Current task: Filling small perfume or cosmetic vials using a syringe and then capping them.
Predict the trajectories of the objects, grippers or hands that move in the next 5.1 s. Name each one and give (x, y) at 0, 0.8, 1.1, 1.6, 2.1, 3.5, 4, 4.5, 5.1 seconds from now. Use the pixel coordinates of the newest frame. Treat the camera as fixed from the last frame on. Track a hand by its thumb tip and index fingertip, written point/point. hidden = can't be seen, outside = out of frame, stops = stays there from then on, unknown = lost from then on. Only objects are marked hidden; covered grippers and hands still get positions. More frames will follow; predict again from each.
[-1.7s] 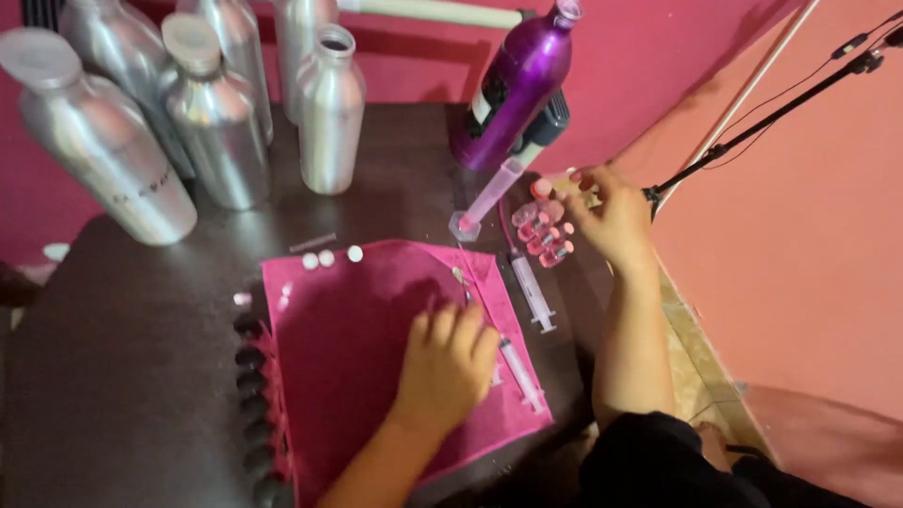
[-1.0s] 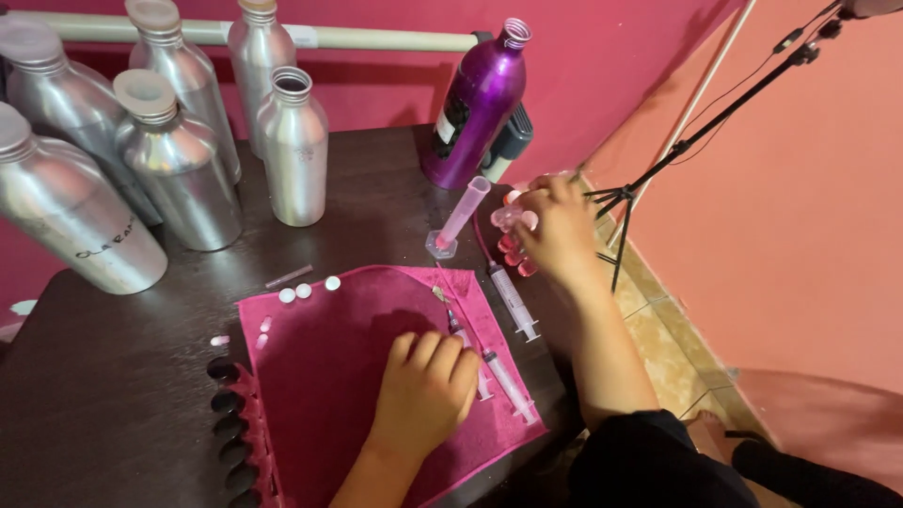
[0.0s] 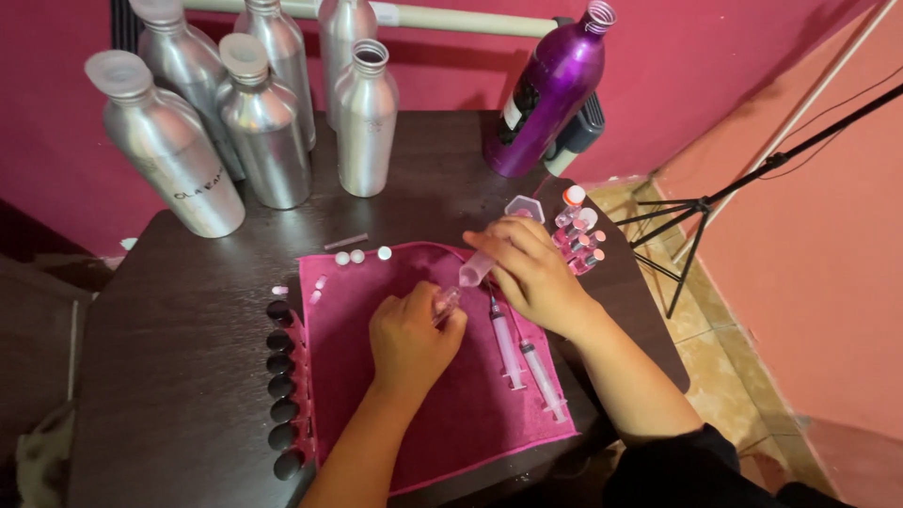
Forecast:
clear plastic graduated cylinder: (497, 243) (508, 247) (509, 245) (511, 246) (513, 248) (518, 255) (537, 201) stops
small glass vial: (444, 302) (450, 310) (449, 311) (449, 311) (450, 311) (449, 314) (469, 304) (440, 310) (436, 308)
plastic syringe with needle: (505, 346) (505, 346) (505, 346) (505, 346) (505, 346) (505, 346) (505, 346) (505, 346) (570, 235)
left hand: (447, 307)/(436, 306) (455, 316)/(442, 320) (451, 314)/(440, 323) (449, 314)/(440, 328) (452, 315)/(440, 328) (453, 317)/(440, 328) (486, 310)/(473, 284) (449, 324)/(444, 301) (447, 316)/(440, 302)
right hand: (491, 263)/(472, 239) (498, 268)/(474, 256) (497, 267)/(471, 257) (495, 268)/(466, 257) (498, 269)/(468, 260) (507, 273)/(470, 265) (523, 201)/(547, 169) (545, 300)/(534, 304) (588, 239)/(586, 209)

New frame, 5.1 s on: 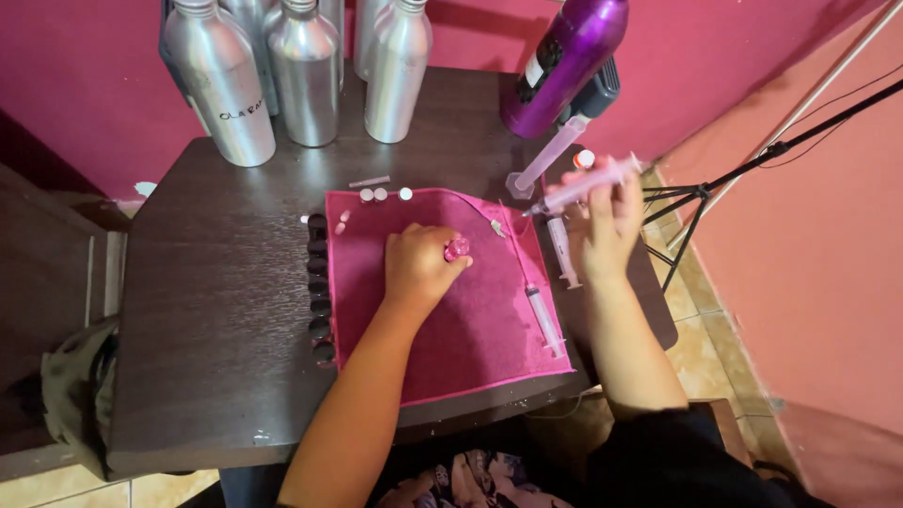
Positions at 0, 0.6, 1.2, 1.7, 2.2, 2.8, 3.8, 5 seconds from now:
small glass vial: (454, 251) (462, 253) (473, 254) hidden hidden hidden hidden hidden
plastic syringe with needle: (586, 186) (532, 191) (492, 225) (497, 218) (494, 224) (491, 231) (499, 245) (508, 237)
left hand: (464, 260)/(459, 246) (471, 267)/(465, 247) (506, 265)/(483, 221) (484, 242)/(501, 235) (503, 240)/(503, 253) (493, 242)/(494, 257) (489, 255)/(481, 262) (529, 246)/(514, 251)
right hand: (602, 187)/(602, 161) (543, 190)/(541, 166) (487, 238)/(489, 210) (479, 217)/(517, 213) (461, 212)/(485, 210) (477, 205)/(497, 210) (490, 225)/(508, 223) (483, 221)/(522, 216)

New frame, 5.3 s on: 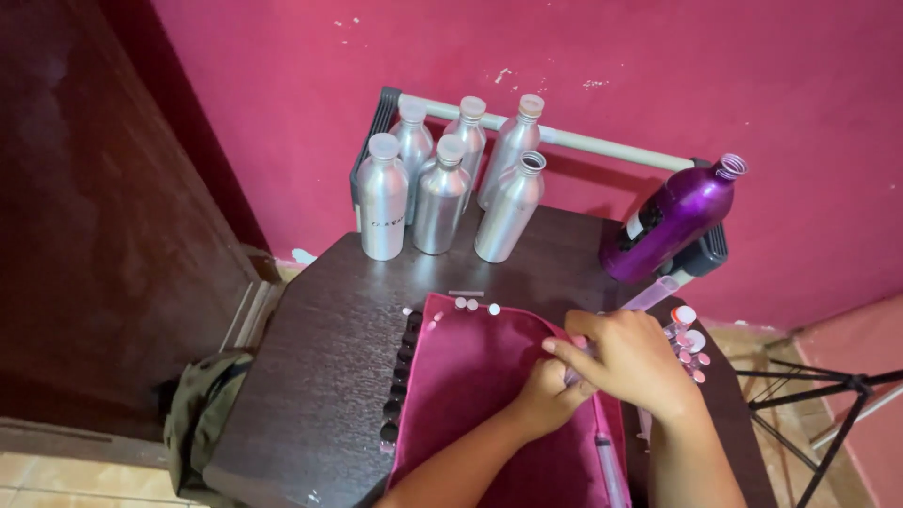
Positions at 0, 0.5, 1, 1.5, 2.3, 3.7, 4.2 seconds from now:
small glass vial: hidden hidden hidden hidden hidden (565, 403) (585, 403)
plastic syringe with needle: (576, 367) (582, 358) (595, 361) (601, 370) (609, 380) (621, 371) (692, 412)
left hand: (597, 378)/(573, 392) (584, 383)/(562, 400) (588, 381)/(568, 408) (578, 380)/(580, 388) (596, 390)/(576, 412) (562, 434)/(568, 392) (581, 416)/(594, 395)
right hand: (545, 345)/(587, 352) (571, 321)/(588, 326) (584, 315)/(592, 311) (591, 323)/(591, 296) (600, 337)/(608, 329) (621, 357)/(600, 350) (811, 428)/(731, 431)

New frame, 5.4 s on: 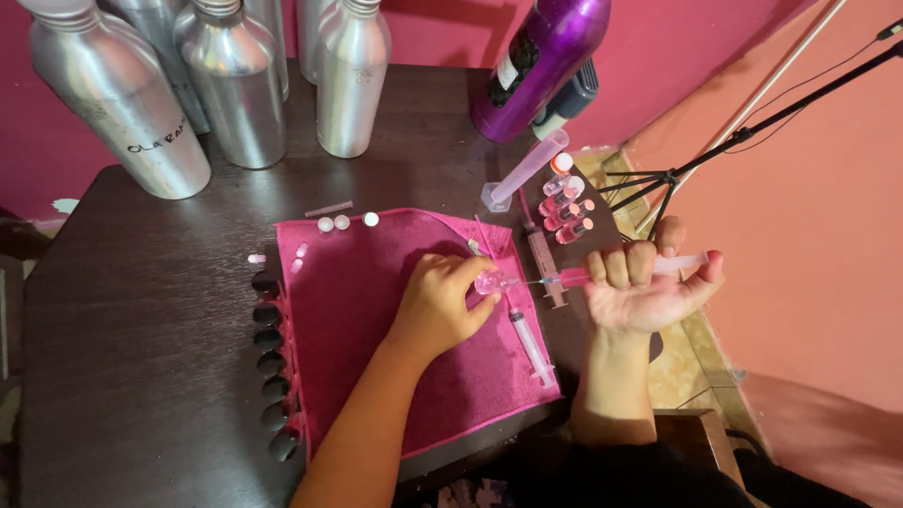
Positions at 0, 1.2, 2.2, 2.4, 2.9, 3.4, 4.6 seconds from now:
small glass vial: (490, 282) (487, 291) (487, 290) (487, 290) (486, 289) (489, 280) (443, 334)
plastic syringe with needle: (621, 271) (599, 280) (598, 275) (597, 275) (599, 275) (623, 263) hidden
left hand: (495, 293)/(496, 271) (485, 308)/(482, 284) (485, 307)/(481, 286) (485, 308)/(481, 286) (484, 307)/(481, 285) (488, 296)/(485, 281) (448, 345)/(440, 329)
right hand: (715, 264)/(671, 261) (684, 271)/(657, 258) (677, 260)/(662, 248) (677, 260)/(662, 246) (675, 259)/(665, 243) (712, 282)/(687, 243) (323, 260)/(299, 242)

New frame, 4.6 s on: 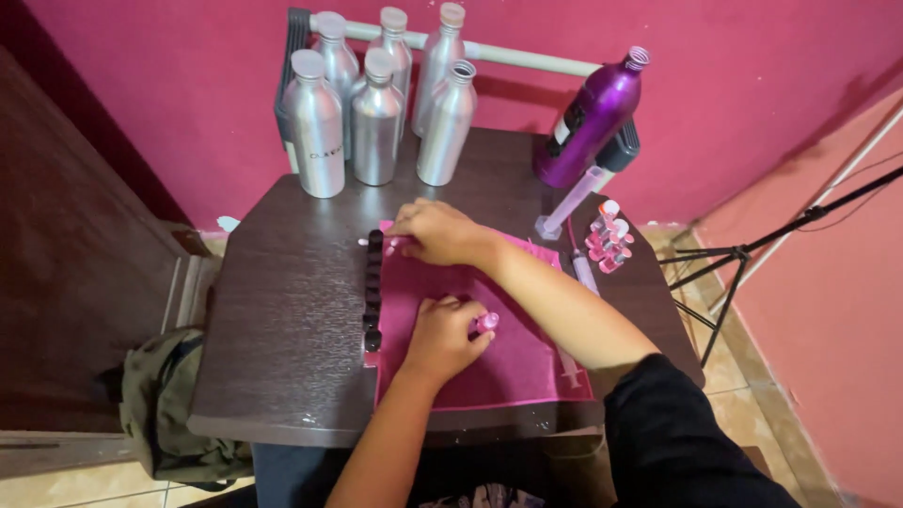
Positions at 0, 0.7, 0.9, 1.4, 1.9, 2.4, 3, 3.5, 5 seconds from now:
small glass vial: (485, 323) (485, 318) (483, 305) (490, 318) (479, 339) (468, 360) (463, 364) (464, 360) (468, 384)
small roller-ball insert: (363, 241) (401, 211) (484, 274) (503, 308) (488, 331) (473, 352) (466, 361) (466, 359) hidden
silver vial cap: (443, 229) (443, 229) (443, 229) (443, 229) (443, 229) (443, 229) (443, 229) (443, 229) (488, 368)
left hand: (488, 334)/(483, 319) (485, 326)/(481, 317) (483, 323)/(478, 301) (495, 331)/(488, 318) (539, 376)/(534, 379) (478, 370)/(468, 362) (472, 383)/(461, 339) (480, 372)/(463, 337) (479, 392)/(468, 361)
right hand: (403, 254)/(389, 239) (400, 224)/(387, 207) (481, 283)/(483, 275) (497, 322)/(504, 313) (567, 407)/(522, 325) (737, 320)/(715, 332) (522, 237)/(550, 274) (657, 294)/(650, 303) (494, 373)/(483, 359)

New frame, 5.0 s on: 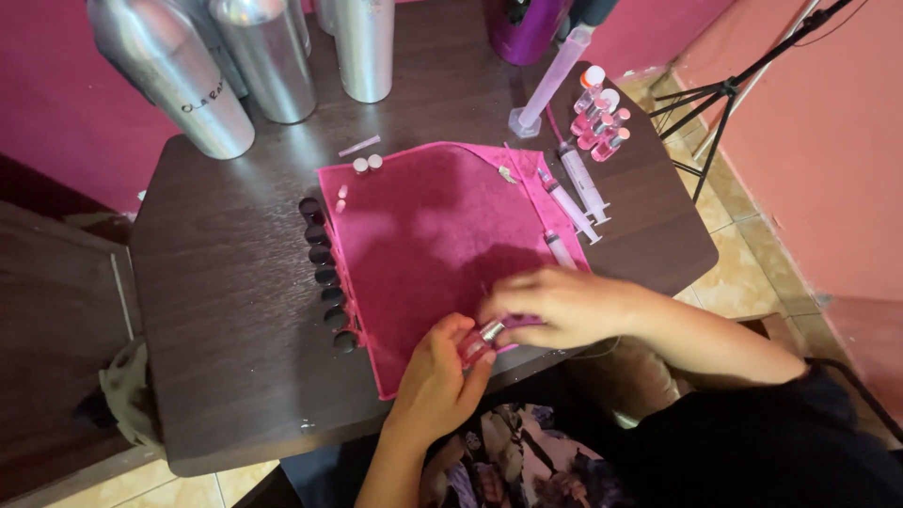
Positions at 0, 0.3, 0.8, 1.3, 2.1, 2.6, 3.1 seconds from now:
small glass vial: (473, 347) (477, 357) (509, 358) (547, 302) (568, 104) stops
silver vial cap: (492, 332) (500, 338) (512, 347) (539, 238) (574, 92) stops
left hand: (488, 358)/(467, 323) (494, 367)/(477, 341) (523, 342)/(506, 329) (530, 306)/(523, 272) (501, 346)/(482, 326) (496, 348)/(481, 328) (507, 350)/(491, 329)
right hand: (501, 341)/(485, 326) (484, 351)/(501, 339) (512, 332)/(503, 362) (544, 302)/(562, 320) (558, 96)/(578, 82) (606, 78)/(599, 86) (514, 221)/(526, 219)

